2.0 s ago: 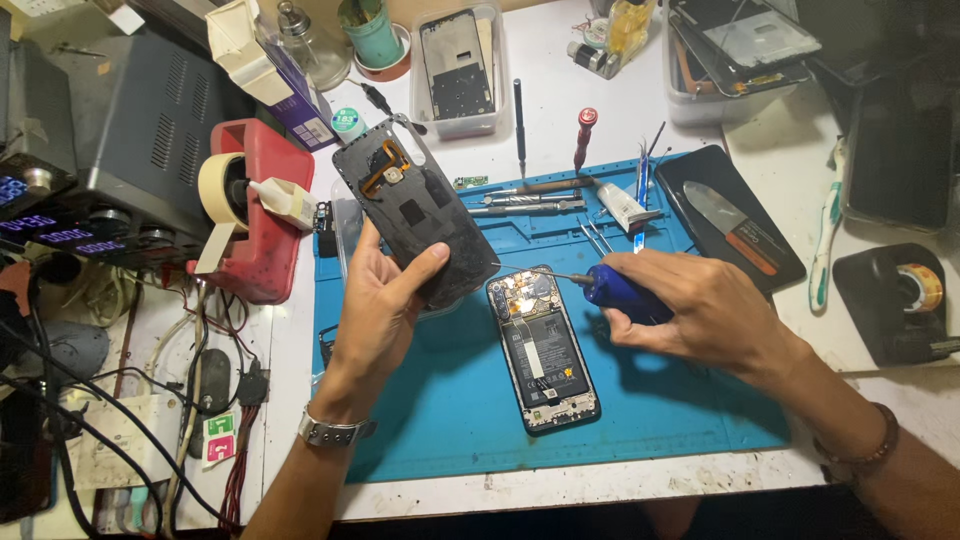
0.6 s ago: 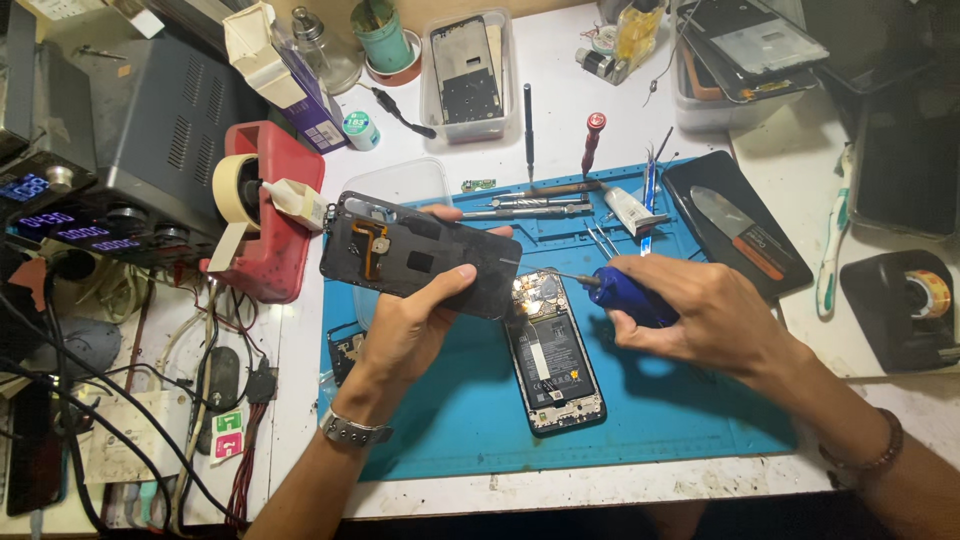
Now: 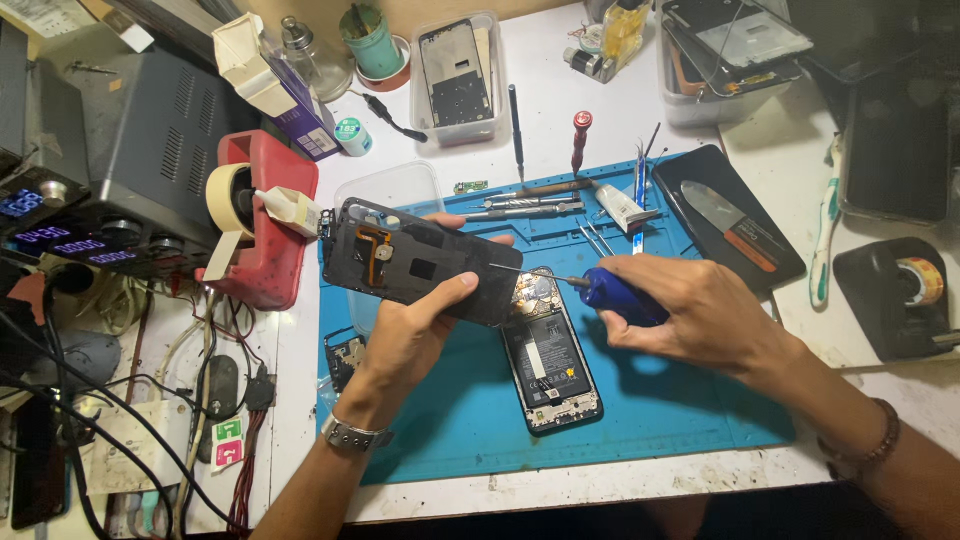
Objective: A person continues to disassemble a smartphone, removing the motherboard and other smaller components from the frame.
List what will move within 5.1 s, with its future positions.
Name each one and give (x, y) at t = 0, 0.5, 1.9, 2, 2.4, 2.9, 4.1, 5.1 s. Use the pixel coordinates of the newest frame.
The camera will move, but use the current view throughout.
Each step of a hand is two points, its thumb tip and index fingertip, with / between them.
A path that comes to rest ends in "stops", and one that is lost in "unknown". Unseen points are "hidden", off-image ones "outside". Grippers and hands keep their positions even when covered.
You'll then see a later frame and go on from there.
black phone display panel with orange flex cable: (422, 262) (420, 260) (383, 262) (386, 261) (384, 262) (386, 265) (506, 348) (458, 313)
blue rotary glue remover tool: (621, 297) (624, 298) (610, 314) (615, 302) (615, 305) (608, 315) (629, 314) (652, 277)
left hand: (479, 283)/(469, 224) (474, 282)/(459, 221) (435, 262)/(392, 226) (437, 260)/(395, 223) (436, 262)/(394, 225) (438, 263)/(392, 226) (521, 333)/(543, 290) (473, 291)/(482, 282)
right hand: (599, 325)/(596, 283) (604, 323)/(600, 281) (600, 342)/(586, 294) (604, 333)/(594, 284) (602, 336)/(593, 289) (601, 341)/(587, 296) (621, 324)/(573, 303) (636, 314)/(627, 252)

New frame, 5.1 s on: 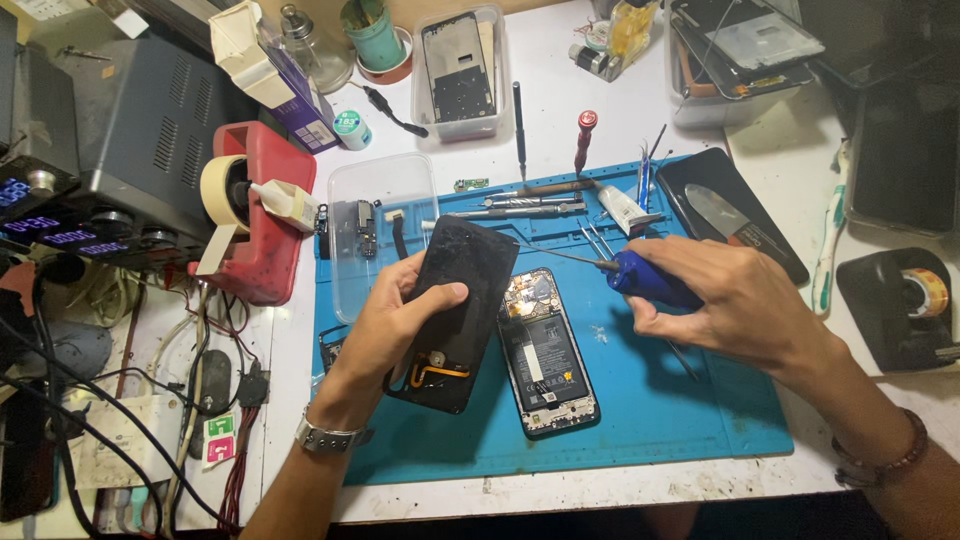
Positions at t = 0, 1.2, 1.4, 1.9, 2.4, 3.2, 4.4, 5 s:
black phone display panel with orange flex cable: (453, 315) (455, 317) (454, 315) (451, 313) (448, 305) (441, 295) (399, 237) (419, 194)
blue rotary glue remover tool: (651, 282) (651, 285) (649, 285) (647, 289) (626, 311) (613, 337) (611, 347) (645, 281)
left hand: (469, 292)/(478, 283) (468, 292)/(480, 281) (467, 293)/(478, 282) (466, 288)/(479, 282) (460, 283)/(470, 271) (449, 270)/(458, 254) (389, 217)/(399, 188) (447, 215)/(452, 196)
right hand: (634, 318)/(627, 255) (633, 321)/(628, 261) (630, 323)/(626, 260) (628, 325)/(620, 266) (616, 341)/(602, 295) (602, 370)/(588, 314) (603, 384)/(586, 327) (626, 302)/(617, 265)

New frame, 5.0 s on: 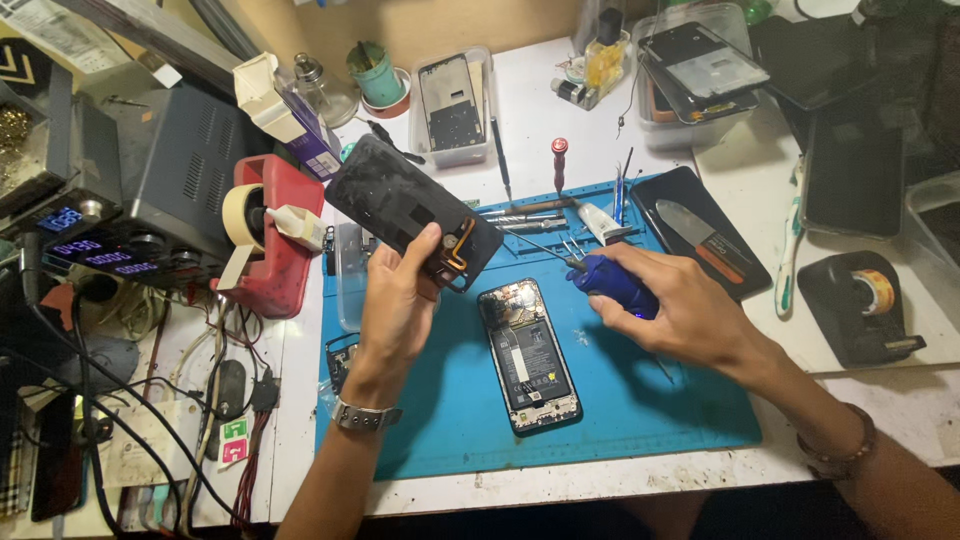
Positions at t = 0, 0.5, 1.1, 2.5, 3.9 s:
blue rotary glue remover tool: (614, 285) (615, 292) (611, 296) (601, 303) (598, 291)
left hand: (437, 231)/(442, 214) (441, 242)/(453, 245) (429, 231)/(439, 229) (437, 234)/(442, 232) (408, 249)/(433, 243)
right hand: (596, 303)/(590, 271) (591, 318)/(584, 278) (590, 323)/(586, 283) (576, 327)/(579, 290) (581, 312)/(579, 275)

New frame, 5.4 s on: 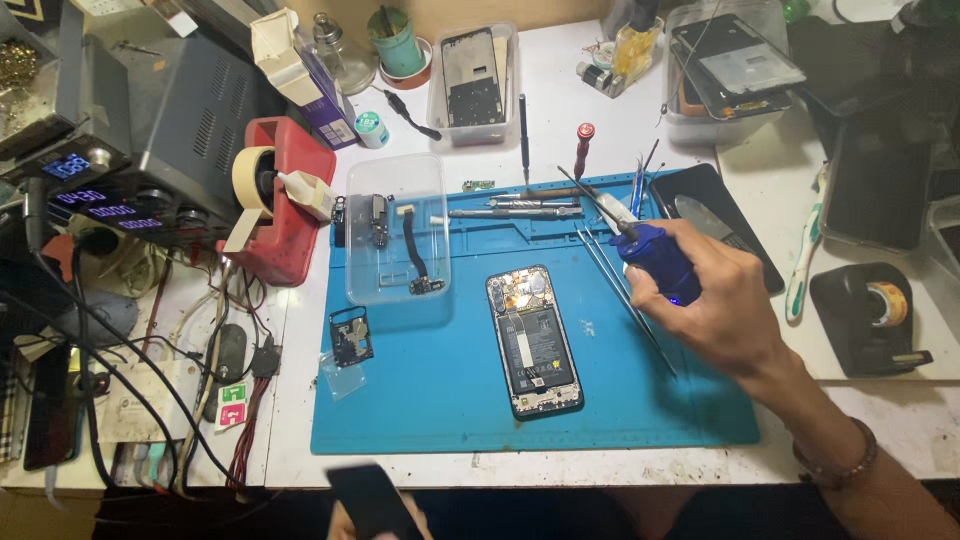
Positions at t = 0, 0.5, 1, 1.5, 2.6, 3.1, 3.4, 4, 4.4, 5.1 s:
black phone display panel with orange flex cable: (377, 513) (378, 384) (379, 272) (381, 174) (387, 185) (466, 254) (458, 251) (458, 253) (382, 194) (410, 228)
blue rotary glue remover tool: (658, 262) (639, 272) (635, 275) (637, 272) (626, 281) (635, 273) (637, 273) (634, 279) (638, 274) (633, 327)
right hand: (633, 280)/(641, 243) (615, 294)/(622, 251) (611, 300)/(621, 251) (610, 292)/(624, 247) (604, 309)/(610, 260) (609, 303)/(626, 242) (612, 299)/(626, 244) (610, 306)/(622, 252) (612, 302)/(625, 247) (604, 364)/(608, 346)

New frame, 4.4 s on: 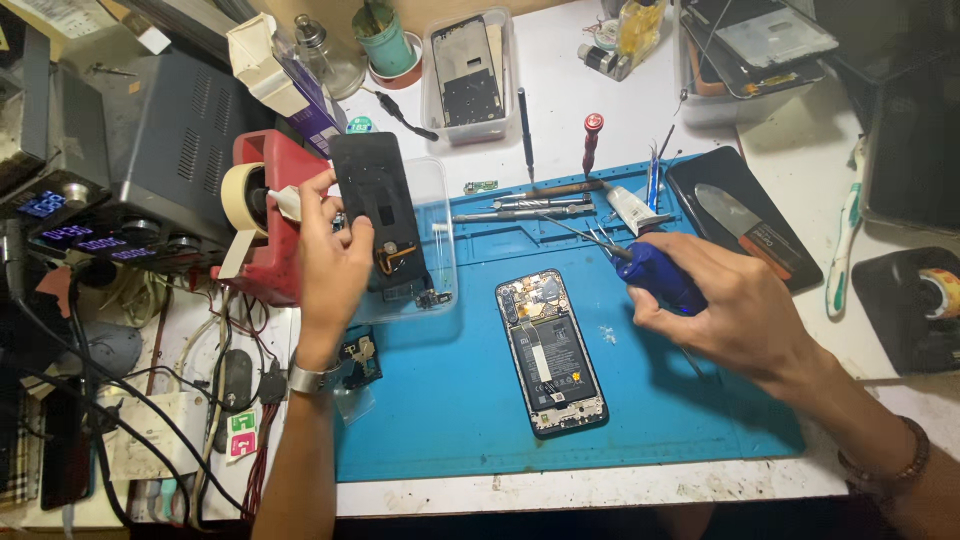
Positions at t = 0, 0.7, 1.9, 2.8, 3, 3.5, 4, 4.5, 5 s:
black phone display panel with orange flex cable: (377, 210) (411, 241) stops
blue rotary glue remover tool: (660, 278) (659, 337) (711, 365) (677, 329) (662, 304) (656, 301) (626, 327) (639, 315) (662, 284)
left hand: (363, 227)/(344, 183) (546, 345)/(537, 333) (548, 398)/(541, 399) (550, 339)/(542, 336) (539, 323)/(531, 322) (561, 341)/(533, 333) (616, 314)/(625, 308) (399, 255)/(384, 259) (502, 309)/(510, 271)
right hand: (634, 310)/(644, 248) (630, 381)/(632, 357) (714, 416)/(666, 372) (666, 371)/(650, 353) (662, 357)/(633, 285) (647, 309)/(660, 279) (636, 333)/(628, 330) (642, 320)/(640, 308) (657, 309)/(660, 272)

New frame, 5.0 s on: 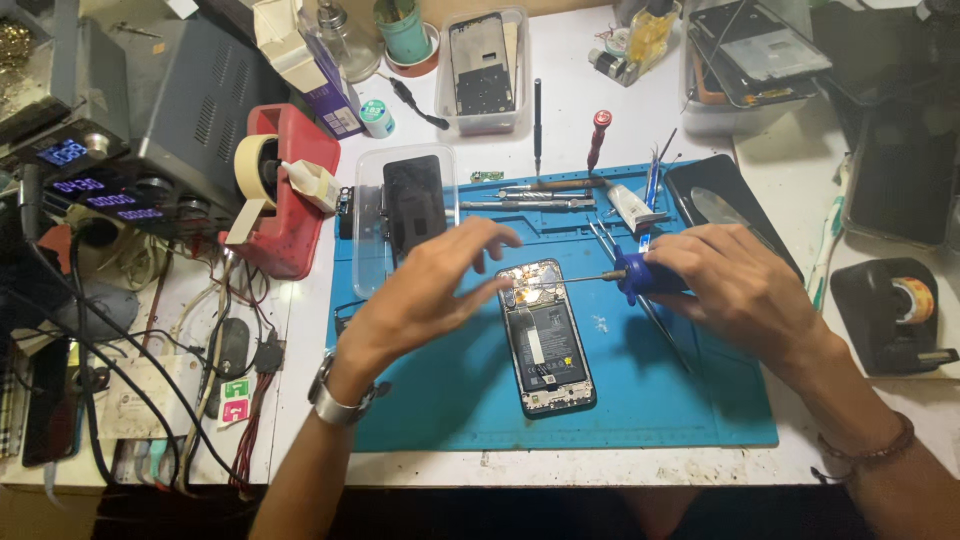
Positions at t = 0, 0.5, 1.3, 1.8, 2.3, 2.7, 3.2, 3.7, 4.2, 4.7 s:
blue rotary glue remover tool: (654, 274) (642, 291) (777, 227) (758, 225) (748, 187) (609, 40) (574, 76) stops
left hand: (503, 289)/(513, 253) (536, 299)/(523, 290) (374, 248)/(370, 245) (341, 232)/(338, 266) unknown
right hand: (647, 300)/(654, 264) (636, 327)/(631, 272) (753, 283)/(756, 226) (721, 264)/(754, 196) (724, 223)/(730, 160) (599, 60)/(603, 14) (572, 77)/(571, 40) (607, 49)/(620, 34) (533, 250)/(533, 234) (559, 265)/(546, 264)

